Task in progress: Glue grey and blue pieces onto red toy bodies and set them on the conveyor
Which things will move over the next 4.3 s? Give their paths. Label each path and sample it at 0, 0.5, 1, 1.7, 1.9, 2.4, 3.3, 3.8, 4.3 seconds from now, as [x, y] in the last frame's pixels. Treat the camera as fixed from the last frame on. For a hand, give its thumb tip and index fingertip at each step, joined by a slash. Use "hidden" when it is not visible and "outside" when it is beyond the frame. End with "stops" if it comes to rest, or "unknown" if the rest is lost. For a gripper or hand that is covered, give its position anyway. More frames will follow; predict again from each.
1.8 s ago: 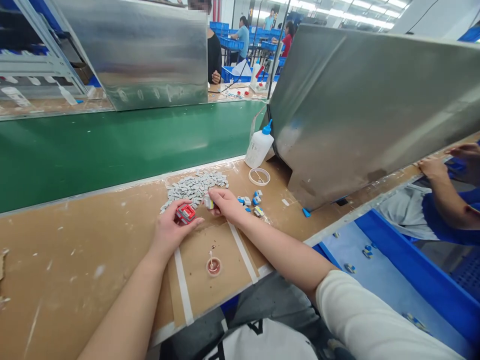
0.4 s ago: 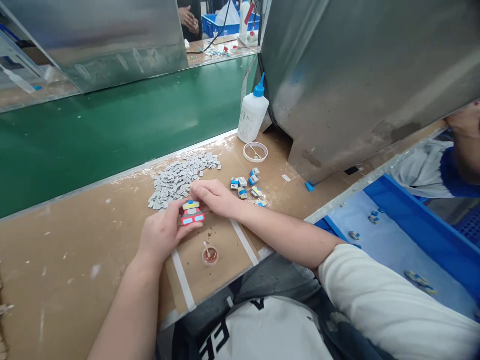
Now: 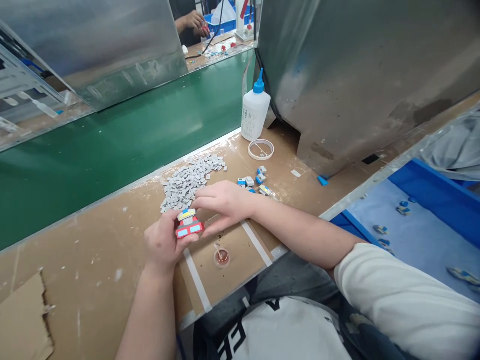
red toy body: [189, 229] [197, 242] [202, 253] [202, 254] [205, 262] [209, 274] [198, 248] stops
grey, yellow and blue toy piece: [187, 215] [195, 228] [198, 237] [198, 237] [200, 243] [203, 257] [196, 231] stops
left hand: [198, 231]/[183, 214] [207, 253]/[193, 230] [210, 255]/[196, 235] [210, 253]/[196, 237] [211, 259]/[196, 243] [196, 254]/[198, 259] [206, 253]/[193, 233] stops
right hand: [198, 237]/[194, 214] [202, 244]/[205, 225] [205, 253]/[211, 230] [205, 250]/[211, 231] [207, 257]/[209, 235] [209, 271]/[212, 243] [199, 245]/[208, 232] stops

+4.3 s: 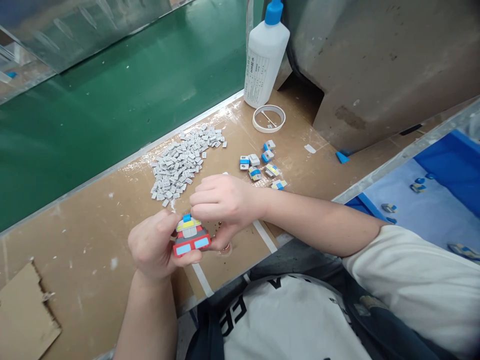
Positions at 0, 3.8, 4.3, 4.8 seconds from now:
red toy body: [191, 241] [185, 215] [190, 217] [193, 217]
grey, yellow and blue toy piece: [188, 222] [184, 204] [188, 206] [191, 206]
right hand: [194, 240]/[205, 221] [188, 228]/[202, 203] [193, 227]/[206, 203] [194, 229]/[210, 204]

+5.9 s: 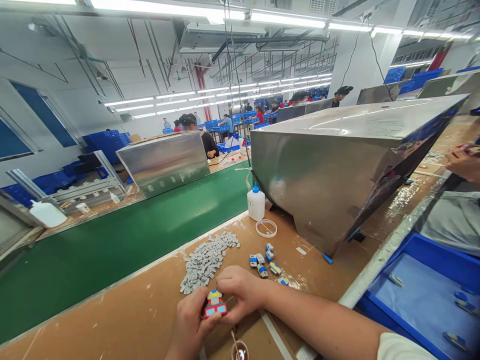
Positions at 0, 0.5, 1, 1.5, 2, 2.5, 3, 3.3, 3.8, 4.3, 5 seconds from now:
red toy body: [215, 309] [215, 308] [215, 309] [213, 308] [204, 292] [194, 233] [195, 205] [192, 206] [272, 219] stops
grey, yellow and blue toy piece: [215, 296] [214, 295] [215, 296] [213, 293] [202, 278] [193, 226] [194, 202] [192, 203] [271, 215] stops
left hand: [218, 313]/[212, 306] [218, 313]/[211, 308] [216, 313]/[211, 309] [218, 316]/[211, 299] [207, 296]/[199, 277] [184, 277]/[178, 263] [203, 282]/[201, 270] [200, 282]/[201, 269] [186, 319]/[168, 295] unknown
right hand: [215, 326]/[226, 299] [214, 326]/[227, 299] [214, 326]/[228, 299] [216, 324]/[221, 298] [211, 303]/[208, 292] [193, 232]/[195, 235] [193, 208]/[197, 204] [190, 198]/[192, 197] [248, 241]/[206, 249] unknown

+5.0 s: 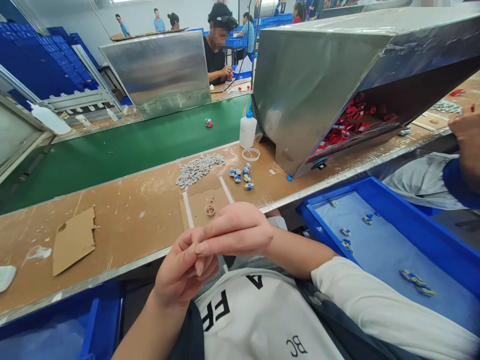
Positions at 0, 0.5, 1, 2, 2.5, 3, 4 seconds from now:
left hand: [198, 245]/[192, 267] [208, 241]/[195, 266] [205, 220]/[206, 234] [220, 226]/[218, 240] [223, 226]/[218, 238] [207, 220]/[201, 216] [218, 226]/[207, 225]
right hand: [210, 253]/[194, 254] [210, 249]/[201, 252] [210, 229]/[210, 227] [219, 232]/[224, 230] [227, 235]/[229, 235] [227, 226]/[226, 240] [222, 235]/[232, 246]

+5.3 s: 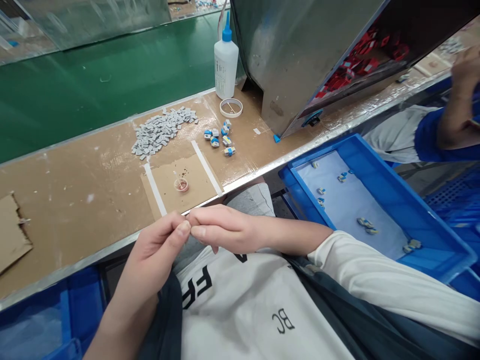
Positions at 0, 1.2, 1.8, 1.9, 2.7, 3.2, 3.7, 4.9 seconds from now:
left hand: [191, 221]/[179, 252] [193, 233]/[170, 271] [197, 239]/[173, 270] [197, 238]/[173, 269] [183, 238]/[161, 279] [174, 246]/[157, 308] [175, 252]/[153, 316] [171, 246]/[168, 319]
right hand: [188, 235]/[207, 239] [189, 248]/[207, 249] [194, 252]/[213, 246] [194, 252]/[213, 246] [192, 239]/[199, 246] [193, 257]/[178, 256] [187, 262]/[185, 260] [195, 253]/[189, 255]

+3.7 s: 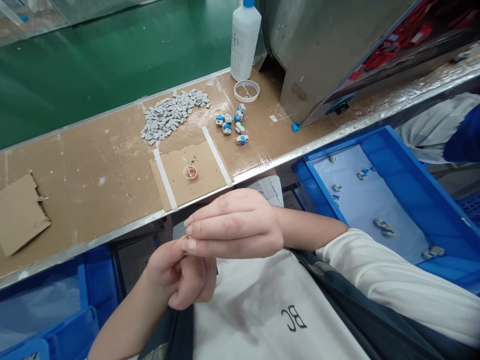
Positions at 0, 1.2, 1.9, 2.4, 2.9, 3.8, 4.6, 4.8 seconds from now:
left hand: [184, 241]/[160, 301] [179, 234]/[175, 303] [205, 223]/[189, 293] [199, 240]/[182, 302] [208, 248]/[186, 305] [207, 247]/[182, 307] [200, 236]/[180, 273] [196, 232]/[170, 267]
right hand: [196, 253]/[193, 251] [203, 243]/[197, 244] [208, 232]/[206, 233] [202, 246]/[201, 237] [211, 251]/[209, 244] [211, 248]/[208, 245] [202, 240]/[205, 240] [201, 238]/[203, 236]

